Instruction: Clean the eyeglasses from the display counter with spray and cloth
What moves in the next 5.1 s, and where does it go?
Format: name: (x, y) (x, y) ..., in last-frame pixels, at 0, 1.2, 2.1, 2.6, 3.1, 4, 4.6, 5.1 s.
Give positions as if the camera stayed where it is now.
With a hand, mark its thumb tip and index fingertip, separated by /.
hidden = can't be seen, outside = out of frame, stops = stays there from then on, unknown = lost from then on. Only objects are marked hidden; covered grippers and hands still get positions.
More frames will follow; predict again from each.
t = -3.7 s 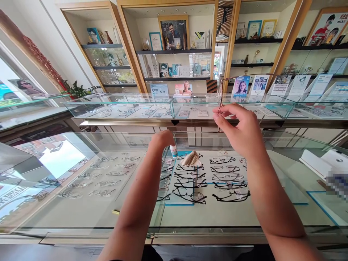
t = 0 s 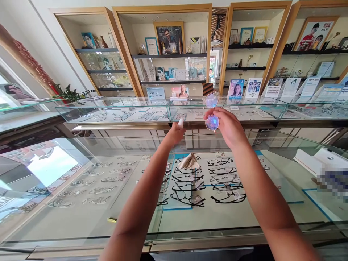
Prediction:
thin round metal-frame eyeglasses: (212, 112) (211, 111) (211, 112) (206, 116) (207, 115) (206, 111) (202, 111) (203, 113)
beige cleaning cloth: (189, 162) (189, 162) (193, 141) (189, 125) (194, 128) (204, 127) (202, 131) (204, 130)
right hand: (212, 111)/(208, 117) (211, 110)/(206, 116) (211, 111)/(205, 119) (206, 115)/(200, 123) (207, 113)/(202, 118) (204, 112)/(198, 111) (202, 115)/(197, 114) (205, 115)/(201, 117)

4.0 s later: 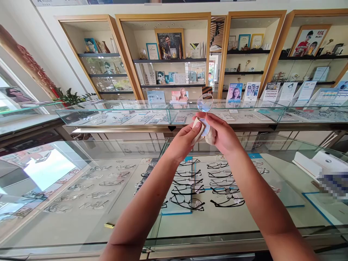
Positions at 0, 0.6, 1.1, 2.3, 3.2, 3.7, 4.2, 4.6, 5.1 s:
thin round metal-frame eyeglasses: (205, 115) (202, 115) (202, 116) (197, 112) (200, 116) (201, 119) (196, 114) (195, 112) (198, 115)
beige cleaning cloth: (203, 130) (202, 134) (203, 134) (194, 132) (196, 135) (202, 135) (195, 130) (195, 131) (201, 136)
left hand: (204, 122)/(207, 129) (208, 132)/(207, 131) (207, 128)/(209, 122) (201, 120)/(197, 132) (202, 122)/(200, 133) (204, 126)/(200, 138) (207, 127)/(199, 129) (201, 120)/(196, 128) (210, 130)/(204, 130)
right hand: (204, 116)/(198, 115) (202, 119)/(196, 118) (204, 118)/(200, 121) (200, 120)/(206, 136) (200, 120)/(194, 123) (203, 118)/(200, 120) (201, 118)/(207, 133) (199, 127)/(204, 135) (200, 118)/(194, 121)

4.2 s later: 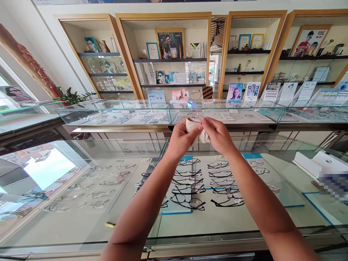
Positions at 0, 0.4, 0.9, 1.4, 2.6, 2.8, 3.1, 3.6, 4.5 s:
thin round metal-frame eyeglasses: (197, 114) (196, 111) (199, 114) (204, 119) (195, 127) (194, 127) (196, 128) (195, 130) (194, 132)
beige cleaning cloth: (196, 129) (195, 130) (201, 135) (205, 135) (192, 122) (192, 122) (193, 126) (194, 125) (191, 122)
left hand: (208, 126)/(200, 128) (202, 120)/(197, 128) (211, 129)/(204, 129) (203, 122)/(202, 136) (196, 118)/(194, 127) (193, 117)/(193, 124) (199, 122)/(197, 128) (197, 119)/(196, 125) (198, 120)/(193, 124)
right hand: (202, 118)/(208, 132) (200, 126)/(205, 135) (201, 118)/(195, 120) (207, 116)/(203, 119) (196, 126)/(194, 132) (199, 123)/(198, 124) (205, 117)/(208, 135) (200, 124)/(201, 136) (195, 133)/(197, 136)

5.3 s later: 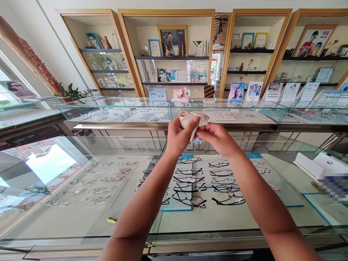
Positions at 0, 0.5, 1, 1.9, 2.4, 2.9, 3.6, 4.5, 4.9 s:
thin round metal-frame eyeglasses: (197, 133) (198, 128) (197, 132) (197, 133) (212, 122) (213, 124) (213, 120) (201, 107) (199, 107)
beige cleaning cloth: (194, 121) (195, 123) (196, 124) (194, 124) (189, 116) (183, 129) (179, 129) (169, 128) (170, 126)
left hand: (200, 117)/(194, 122) (196, 122)/(194, 127) (199, 116)/(193, 128) (194, 113)/(191, 128) (183, 110)/(186, 111) (207, 134)/(194, 110) (206, 131)/(191, 107) (190, 118)/(168, 100) (188, 117)/(169, 98)
right hand: (192, 134)/(194, 135) (199, 128)/(198, 132) (197, 132)/(195, 133) (195, 131)/(193, 133) (216, 111)/(215, 119) (215, 122)/(217, 130) (228, 117)/(223, 120) (214, 121)/(230, 94) (211, 119)/(225, 93)

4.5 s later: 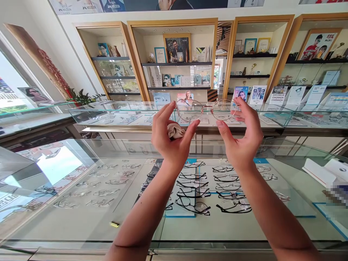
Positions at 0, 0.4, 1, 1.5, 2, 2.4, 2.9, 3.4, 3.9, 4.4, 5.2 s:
beige cleaning cloth: (175, 131) (176, 129) (176, 129) (178, 130) (178, 127) (177, 126) (178, 125) (179, 126) (178, 126) (180, 129) (181, 130)
left hand: (195, 122)/(174, 105) (193, 120)/(175, 103) (192, 120)/(175, 103) (195, 120)/(177, 104) (194, 119)/(179, 103) (194, 119)/(180, 103) (195, 119)/(184, 104) (196, 119)/(185, 107) (195, 119)/(182, 106) (196, 120)/(180, 106) (198, 120)/(184, 105)
right hand: (219, 125)/(236, 98) (217, 122)/(230, 97) (216, 122)/(227, 99) (215, 121)/(223, 102) (216, 122)/(228, 98) (217, 122)/(227, 97) (217, 123)/(230, 100) (219, 123)/(229, 102) (218, 122)/(227, 100) (217, 122)/(226, 102) (218, 122)/(226, 103)

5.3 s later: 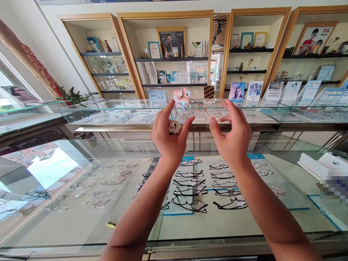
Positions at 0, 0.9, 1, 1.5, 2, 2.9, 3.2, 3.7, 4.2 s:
beige cleaning cloth: (175, 128) (173, 126) (173, 125) (171, 127) (170, 130) (167, 127) (169, 126) (170, 129) (173, 125)
left hand: (192, 117)/(177, 102) (190, 117)/(176, 101) (190, 118)/(176, 102) (188, 117)/(171, 102) (188, 118)/(168, 102) (185, 116)/(165, 102) (187, 116)/(169, 101) (189, 118)/(170, 102) (190, 118)/(176, 102)
right hand: (214, 119)/(221, 99) (214, 118)/(222, 96) (214, 118)/(222, 96) (211, 119)/(219, 98) (211, 119)/(220, 98) (221, 118)/(222, 94) (228, 112)/(223, 95) (231, 109)/(224, 102) (229, 110)/(219, 107)

